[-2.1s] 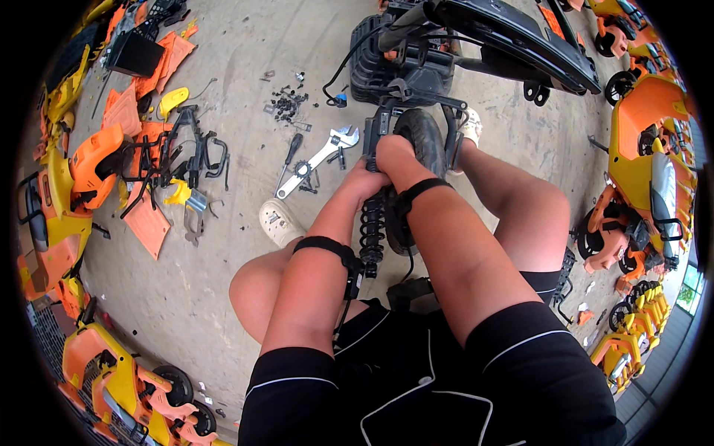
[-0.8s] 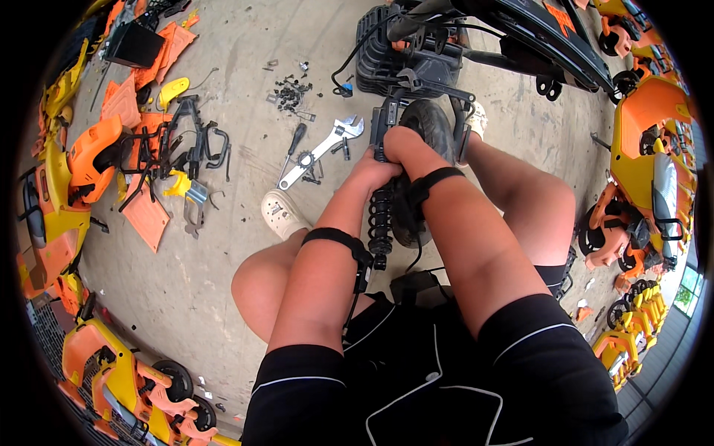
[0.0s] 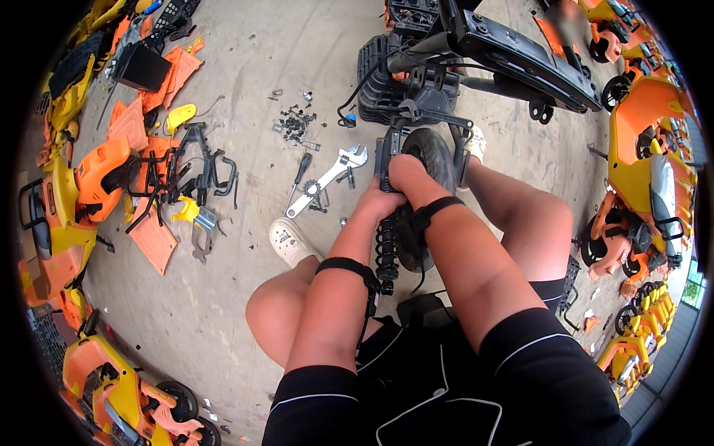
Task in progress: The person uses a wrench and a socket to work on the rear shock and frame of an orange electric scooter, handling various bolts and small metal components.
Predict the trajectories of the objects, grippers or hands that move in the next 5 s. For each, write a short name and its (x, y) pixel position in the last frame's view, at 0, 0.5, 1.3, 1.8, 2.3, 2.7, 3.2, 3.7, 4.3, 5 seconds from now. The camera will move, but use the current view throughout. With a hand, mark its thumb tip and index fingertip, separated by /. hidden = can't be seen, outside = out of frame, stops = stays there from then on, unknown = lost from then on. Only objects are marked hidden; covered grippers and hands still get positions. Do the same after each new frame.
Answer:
right hand: (396, 181)/(395, 175) (396, 181)/(395, 176) (397, 182)/(396, 178) (397, 182)/(396, 176) (398, 182)/(396, 179) (398, 181)/(396, 177) (397, 178)/(399, 177) (398, 181)/(397, 176) (395, 174)/(397, 169) (384, 163)/(393, 161)

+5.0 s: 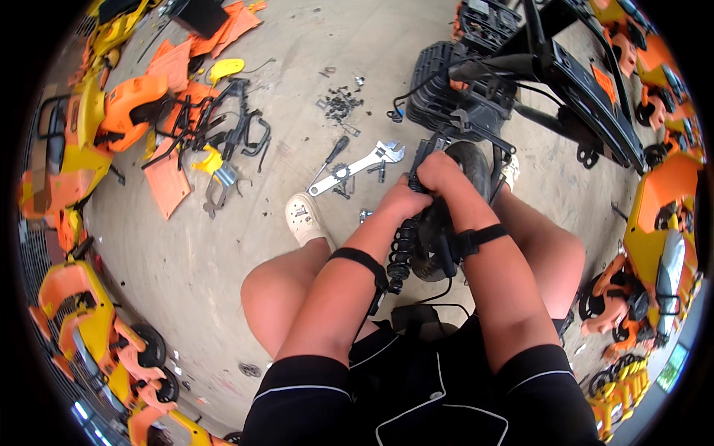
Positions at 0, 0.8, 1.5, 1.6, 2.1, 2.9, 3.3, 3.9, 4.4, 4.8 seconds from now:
black coil-spring shock absorber: (404, 241) (426, 145) (424, 179) (424, 182) (442, 199) (425, 301) (436, 442) (414, 308) (417, 295) (352, 291)
left hand: (428, 199)/(410, 178) (447, 201)/(394, 145) (444, 231)/(414, 203) (443, 228)/(416, 206) (458, 235)/(424, 202) (438, 310)/(411, 284) (443, 408)/(434, 416) (417, 309)/(397, 289) (414, 312)/(405, 296) (373, 318)/(347, 308)
right hand: (420, 166)/(428, 167) (477, 118)/(438, 133) (432, 145)/(409, 150) (428, 152)/(408, 157) (427, 197)/(415, 186) (417, 311)/(410, 292) outside (407, 328)/(401, 316) (393, 260)/(391, 267) (367, 252)/(367, 258)

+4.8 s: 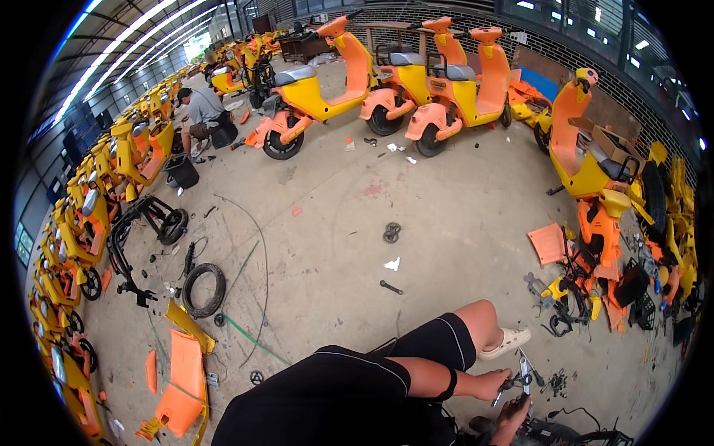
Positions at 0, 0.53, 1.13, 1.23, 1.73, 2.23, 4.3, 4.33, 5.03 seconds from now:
black coil-spring shock absorber: (513, 382) (495, 381) (492, 372) (492, 371) (486, 389) (498, 386) (489, 381) (489, 380) (496, 412)
left hand: (494, 392)/(508, 377) (484, 389)/(494, 376) (482, 380)/(492, 367) (482, 379)/(492, 366) (478, 394)/(486, 385) (499, 398)/(500, 384) (486, 384)/(492, 374) (486, 384)/(492, 374) (492, 412)/(499, 405)
right hand: (532, 395)/(525, 394) (514, 394)/(509, 397) (512, 387)/(507, 386) (510, 388)/(505, 389) (503, 404)/(498, 403) (508, 413)/(505, 409) (499, 384)/(493, 387) (500, 384)/(494, 386) (505, 415)/(500, 417)

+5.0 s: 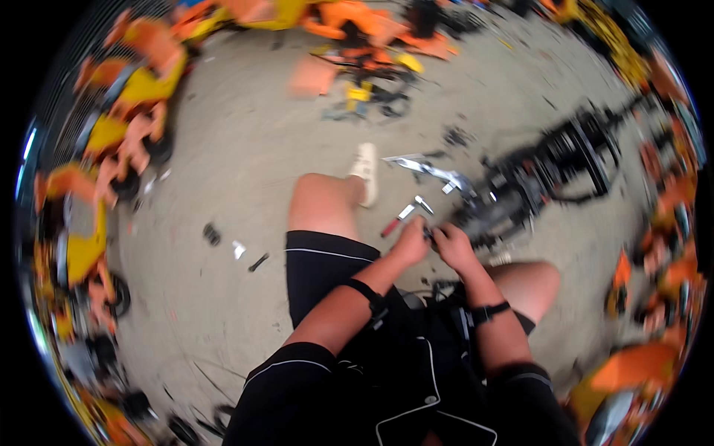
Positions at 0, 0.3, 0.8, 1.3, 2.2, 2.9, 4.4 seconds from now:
black coil-spring shock absorber: (428, 234) (437, 235) (442, 241) (423, 243) (416, 248) (427, 245) (407, 249)
left hand: (426, 236)/(423, 226) (438, 241)/(433, 228) (443, 245)/(441, 232) (421, 251)/(421, 238) (412, 246)/(403, 243) (428, 229)/(418, 234) (405, 225)/(400, 235)
right hand: (436, 230)/(437, 233) (446, 236)/(445, 239) (446, 238)/(450, 236) (423, 243)/(429, 235) (421, 244)/(425, 236) (435, 237)/(437, 238) (424, 231)/(420, 239)

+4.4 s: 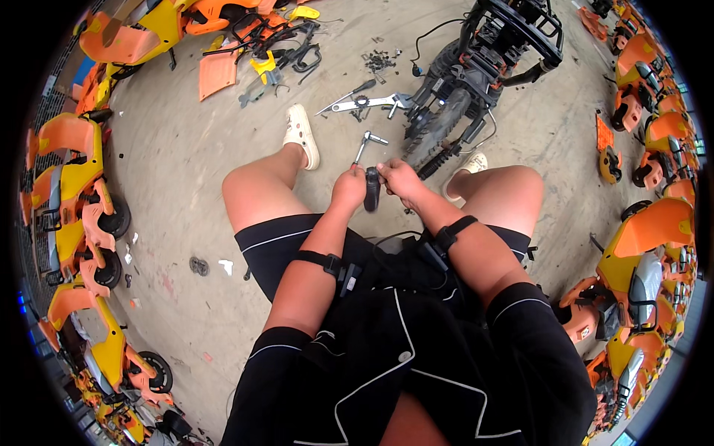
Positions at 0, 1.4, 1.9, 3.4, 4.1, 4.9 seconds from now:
black coil-spring shock absorber: (371, 188) (358, 138) (374, 193) (372, 187) (363, 149) (363, 146)

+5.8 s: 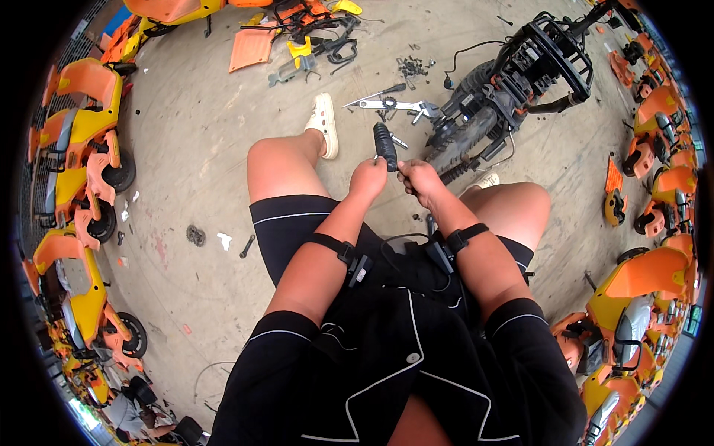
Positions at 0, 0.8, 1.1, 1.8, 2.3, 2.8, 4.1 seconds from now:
black coil-spring shock absorber: (385, 146) (387, 141) (390, 178) (386, 148) (388, 180) (392, 171) (411, 166)
left hand: (380, 158)/(380, 170) (381, 153)/(382, 165) (381, 158)/(381, 171) (382, 157)/(381, 170) (383, 156)/(383, 168) (381, 163)/(380, 173) (399, 155)/(401, 165)
right hand: (399, 163)/(399, 171) (401, 155)/(400, 166) (400, 160)/(401, 170) (400, 158)/(402, 169) (401, 157)/(401, 168) (399, 163)/(400, 173) (419, 147)/(421, 159)

